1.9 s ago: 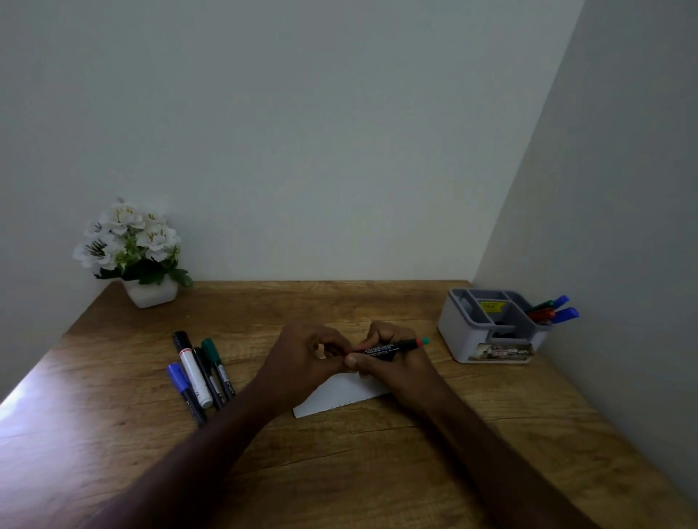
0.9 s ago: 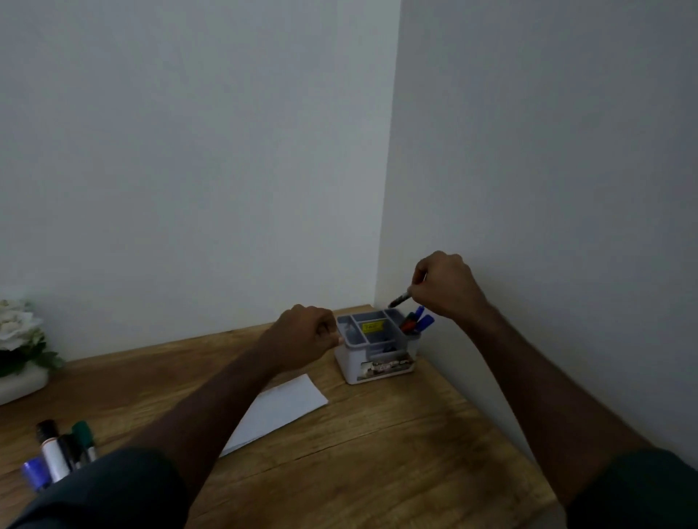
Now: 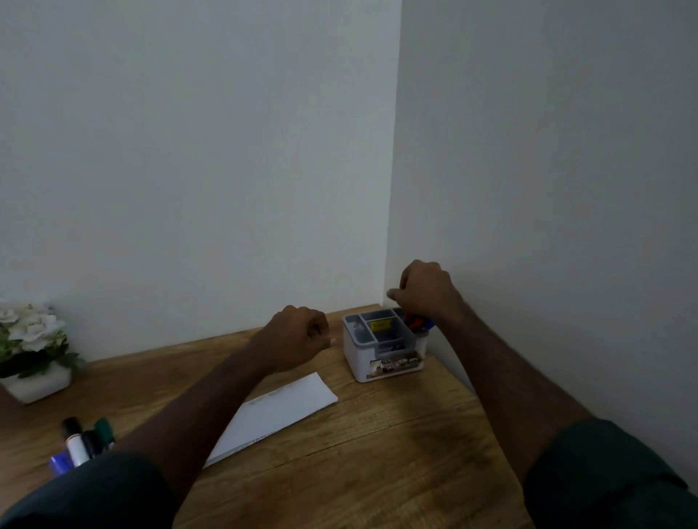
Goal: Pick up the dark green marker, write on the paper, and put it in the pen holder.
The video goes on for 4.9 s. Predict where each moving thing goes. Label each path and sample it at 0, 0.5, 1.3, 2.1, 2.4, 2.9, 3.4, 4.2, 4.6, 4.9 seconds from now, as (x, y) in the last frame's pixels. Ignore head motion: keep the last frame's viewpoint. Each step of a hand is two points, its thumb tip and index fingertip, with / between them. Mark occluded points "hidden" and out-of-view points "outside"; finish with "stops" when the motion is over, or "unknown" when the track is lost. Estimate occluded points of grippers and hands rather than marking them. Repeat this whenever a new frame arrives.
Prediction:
dark green marker: (108, 440) (108, 440) (140, 406) (211, 392) (205, 395) (256, 383) (237, 402) (213, 420) stops
dark green marker cap: (105, 431) (111, 419) (122, 400) (182, 411) (174, 411) (173, 419) (183, 423) (188, 428) stops
white folded paper: (269, 416) (269, 416) (269, 416) (269, 416) (269, 416) (269, 416) (234, 439) (204, 425) stops
left hand: (336, 339)/(328, 336) (188, 386)/(181, 396) (127, 409)/(134, 398) (189, 407)/(204, 412) (183, 411)/(203, 411) (177, 426)/(184, 414) (186, 433)/(187, 418) (184, 444)/(186, 419) stops
right hand: (387, 294)/(404, 293) (225, 375)/(230, 378) (149, 401)/(154, 407) (198, 367)/(206, 397) (195, 368)/(190, 395) (221, 383)/(231, 395) (200, 415)/(198, 422) (169, 443)/(186, 452) stops

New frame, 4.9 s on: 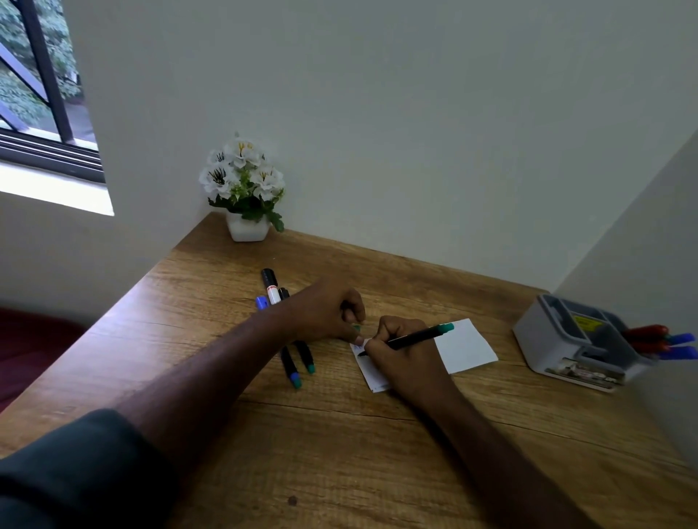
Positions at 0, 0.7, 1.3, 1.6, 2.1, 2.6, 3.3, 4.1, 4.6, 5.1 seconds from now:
dark green marker: (409, 339) (409, 340) (411, 339) (414, 339) (414, 338) (417, 336) (427, 336) stops
right hand: (360, 335)/(380, 353) (359, 336)/(379, 354) (361, 335)/(383, 351) (361, 336)/(386, 353) (364, 336)/(385, 352) (366, 334)/(387, 351) (385, 336)/(395, 352) (377, 335)/(392, 350) (382, 332)/(391, 347) (383, 332)/(392, 347)

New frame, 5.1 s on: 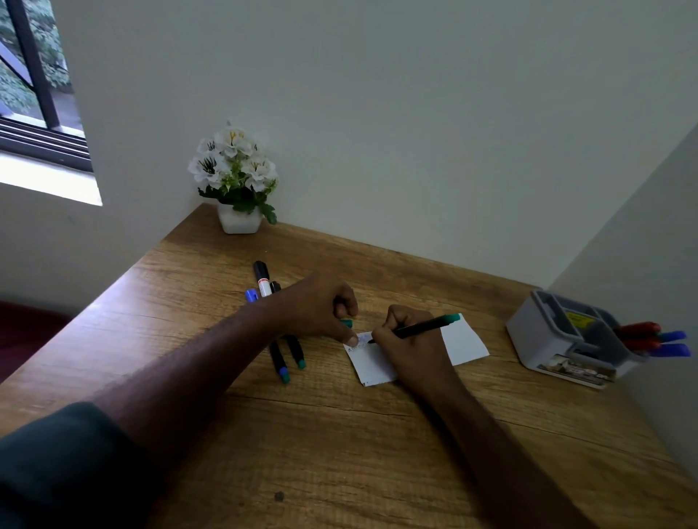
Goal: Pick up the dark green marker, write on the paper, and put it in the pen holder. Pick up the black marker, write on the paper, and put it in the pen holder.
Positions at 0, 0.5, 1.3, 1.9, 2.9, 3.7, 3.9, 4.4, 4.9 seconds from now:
dark green marker: (417, 328) (418, 329) (428, 324) (439, 319) (424, 289) (637, 320) (609, 322) (591, 325) (574, 327)
dark green marker cap: (346, 323) (346, 323) (341, 322) (363, 295) (389, 297) (683, 320) (638, 319) (612, 326) (588, 332)
black marker cap: (276, 286) (276, 286) (276, 286) (276, 286) (276, 286) (276, 286) (276, 286) (276, 286) (282, 302)
left hand: (358, 341)/(358, 314) (357, 340)/(359, 313) (343, 332)/(342, 317) (365, 300)/(375, 295) (393, 298)/(398, 302) (529, 321)/(518, 326) (531, 328)/(521, 329) (481, 310)/(478, 315) (284, 286)/(287, 292)
right hand: (375, 327)/(384, 341) (376, 326)/(385, 341) (389, 315)/(385, 328) (406, 307)/(401, 314) (400, 300)/(395, 289) (642, 313)/(643, 315) (605, 318)/(608, 317) (553, 303)/(560, 303) (304, 314)/(313, 319)

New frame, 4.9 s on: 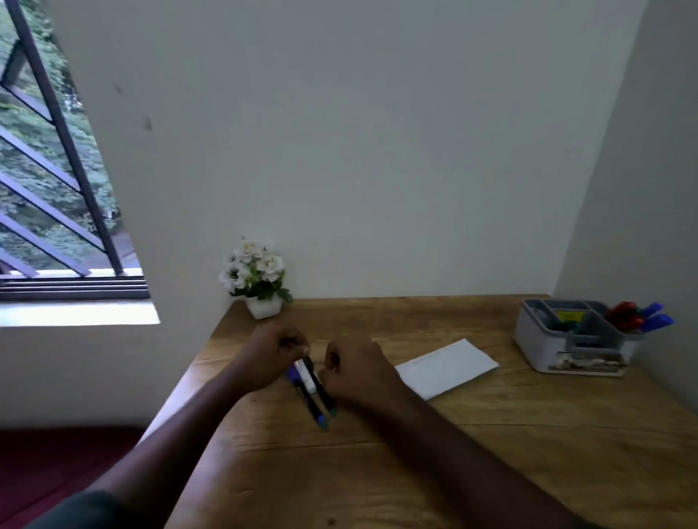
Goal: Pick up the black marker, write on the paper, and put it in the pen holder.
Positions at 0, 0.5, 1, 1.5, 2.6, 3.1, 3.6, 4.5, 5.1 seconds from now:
black marker: (323, 393) (337, 339) (407, 327) (418, 336) (422, 353) (417, 355) (418, 356) stops
black marker cap: (310, 365) (324, 324) (378, 336) (384, 353) (375, 371) stops
left hand: (305, 351)/(308, 355) (314, 348)/(316, 325) (391, 338)/(401, 331) (388, 349)/(408, 337) (375, 377)/(373, 361) stops
right hand: (323, 369)/(332, 372) (340, 341)/(346, 345) (414, 326)/(415, 327) (410, 313)/(409, 337) (399, 361)/(406, 375) (395, 364)/(403, 376) (395, 365)/(405, 377) (397, 364)/(408, 374) (400, 363)/(412, 373)

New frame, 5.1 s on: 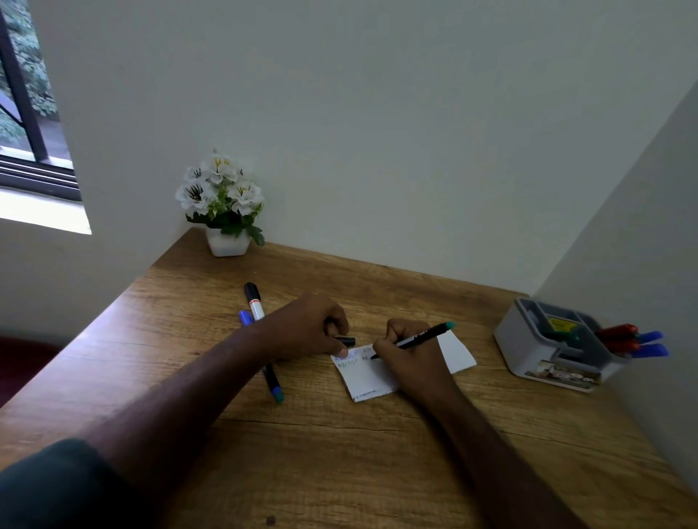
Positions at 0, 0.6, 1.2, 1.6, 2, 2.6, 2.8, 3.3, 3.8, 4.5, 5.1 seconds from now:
black marker: (414, 340) (414, 336) (418, 338) (421, 337) (420, 338) (426, 336) (421, 336) (423, 336) (426, 336) (432, 332) (416, 331)
black marker cap: (345, 341) (345, 341) (345, 341) (346, 341) (345, 341) (345, 341) (345, 340) (345, 340) (344, 340) (360, 324) (371, 331)
left hand: (347, 351)/(350, 332) (346, 351)/(349, 331) (346, 351)/(350, 332) (347, 351)/(349, 332) (347, 351)/(349, 333) (346, 351)/(350, 332) (347, 350)/(350, 330) (346, 351)/(350, 331) (343, 341)/(344, 333) (359, 327)/(363, 323) (375, 334)/(381, 332)
right hand: (378, 341)/(390, 355) (378, 337)/(390, 350) (381, 340)/(391, 352) (381, 337)/(391, 351) (383, 339)/(394, 351) (388, 338)/(399, 351) (384, 337)/(394, 350) (384, 335)/(394, 348) (387, 328)/(391, 338) (404, 326)/(401, 336) (384, 324)/(389, 335)

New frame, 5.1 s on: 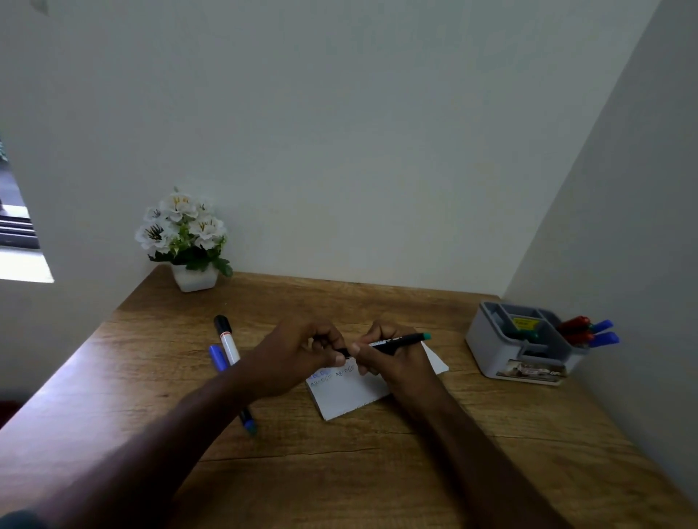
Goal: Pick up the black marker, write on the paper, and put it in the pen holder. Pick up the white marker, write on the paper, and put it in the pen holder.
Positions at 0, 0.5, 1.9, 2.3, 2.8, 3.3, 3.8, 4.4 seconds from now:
black marker: (384, 347) (393, 306) hidden (509, 324) stops
white marker with black cap: (230, 348) (230, 348) (230, 348) (230, 348) (231, 343) (291, 318) (405, 328) (401, 334)
black marker cap: (339, 352) (368, 328) hidden hidden hidden hidden hidden hidden
left hand: (343, 355)/(348, 352) (369, 338)/(366, 328) (437, 328)/(427, 325) (321, 325)/(310, 328) (207, 338)/(214, 343) (275, 325)/(281, 304) (378, 352)/(383, 343) (366, 355)/(377, 356)
right hand: (350, 344)/(357, 354) (377, 322)/(370, 314) (517, 277)/(522, 306) (343, 323)/(361, 346) (232, 358)/(244, 350) (302, 324)/(311, 330) (373, 310)/(377, 336) (379, 316)/(378, 344)

